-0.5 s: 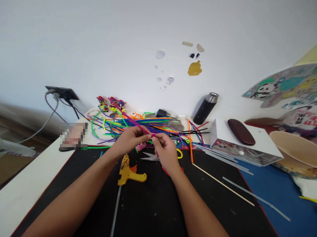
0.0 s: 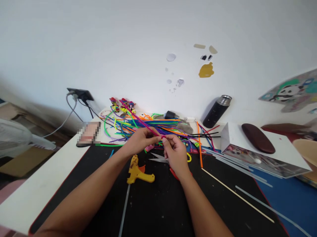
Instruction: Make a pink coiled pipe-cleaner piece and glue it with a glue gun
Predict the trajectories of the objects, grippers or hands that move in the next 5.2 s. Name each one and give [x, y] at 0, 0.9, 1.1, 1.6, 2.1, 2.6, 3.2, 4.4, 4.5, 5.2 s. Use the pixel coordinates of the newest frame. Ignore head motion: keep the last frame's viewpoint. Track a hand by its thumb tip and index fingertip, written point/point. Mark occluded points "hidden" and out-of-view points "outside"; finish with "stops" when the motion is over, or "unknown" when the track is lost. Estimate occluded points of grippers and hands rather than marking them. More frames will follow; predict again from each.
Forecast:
pink pipe cleaner: [148, 126] [146, 117] [157, 116] [146, 116] [147, 126] [148, 118] [154, 114] [146, 123] [147, 120] [149, 115]
left hand: [164, 139]/[160, 139] [160, 139]/[158, 141] [159, 140]/[155, 144] [160, 135]/[155, 138] [163, 139]/[160, 141] [160, 138]/[156, 141] [162, 136]/[157, 140] [161, 138]/[158, 140] [161, 138]/[157, 141] [160, 136]/[155, 140]
right hand: [163, 137]/[163, 139] [161, 141]/[160, 144] [159, 143]/[158, 147] [161, 139]/[160, 140] [163, 137]/[163, 140] [161, 140]/[160, 143] [160, 140]/[158, 141] [163, 139]/[162, 142] [162, 140]/[161, 142] [161, 139]/[159, 140]

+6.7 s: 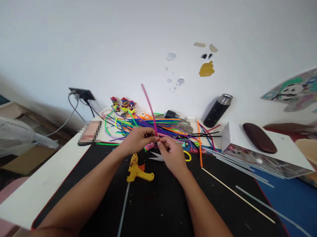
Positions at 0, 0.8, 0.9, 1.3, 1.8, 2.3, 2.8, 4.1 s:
pink pipe cleaner: [153, 113] [146, 124] [143, 119] [147, 125] [145, 115] [148, 113] [148, 127] [164, 115]
left hand: [159, 138]/[155, 142] [161, 136]/[159, 137] [160, 135]/[159, 136] [161, 136]/[159, 137] [157, 134]/[154, 138] [158, 132]/[154, 138] [161, 135]/[158, 137] [159, 137]/[156, 141]
right hand: [158, 141]/[157, 146] [162, 136]/[161, 138] [162, 136]/[161, 138] [163, 136]/[162, 139] [160, 140]/[160, 143] [159, 139]/[158, 141] [163, 136]/[163, 139] [158, 142]/[158, 145]

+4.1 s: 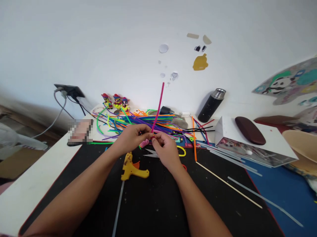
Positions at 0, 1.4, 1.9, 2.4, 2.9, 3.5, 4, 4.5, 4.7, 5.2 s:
pink pipe cleaner: [158, 111] [143, 111] [146, 109] [134, 114] [135, 116] [136, 122] [139, 121] [158, 112] [154, 111] [142, 113]
right hand: [152, 138]/[153, 142] [153, 137]/[153, 141] [152, 135]/[152, 136] [155, 133]/[155, 136] [155, 133]/[155, 135] [158, 131]/[157, 134] [155, 134]/[156, 138] [152, 137]/[151, 141] [153, 136]/[152, 139] [156, 133]/[155, 135]

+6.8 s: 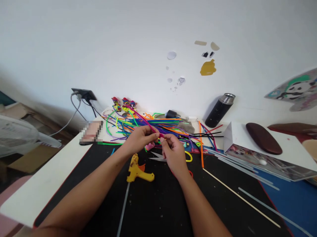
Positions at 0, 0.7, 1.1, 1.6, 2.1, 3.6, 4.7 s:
left hand: [163, 135]/[159, 137] [164, 137]/[160, 138] [164, 137]/[161, 138] [159, 138]/[159, 139] [163, 137]/[160, 138] [158, 137]/[154, 141] [163, 136]/[158, 140]

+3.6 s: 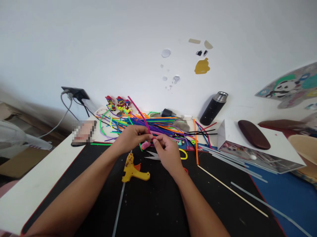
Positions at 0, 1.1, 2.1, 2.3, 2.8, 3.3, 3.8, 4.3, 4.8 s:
pink pipe cleaner: [143, 117] [144, 118] [154, 118] [154, 118] [148, 116] [144, 126] [147, 117] [153, 119] [146, 116]
left hand: [154, 136]/[149, 140] [158, 135]/[153, 139] [153, 139]/[150, 142] [153, 139]/[148, 143] [158, 134]/[152, 138] [157, 137]/[153, 140] [153, 136]/[149, 140] [151, 139]/[147, 144] [160, 135]/[154, 138]
right hand: [154, 140]/[153, 143] [156, 136]/[156, 138] [153, 141]/[152, 144] [152, 141]/[151, 143] [155, 136]/[155, 138] [158, 135]/[158, 138] [154, 138]/[154, 142] [151, 142]/[150, 144] [156, 136]/[155, 137]

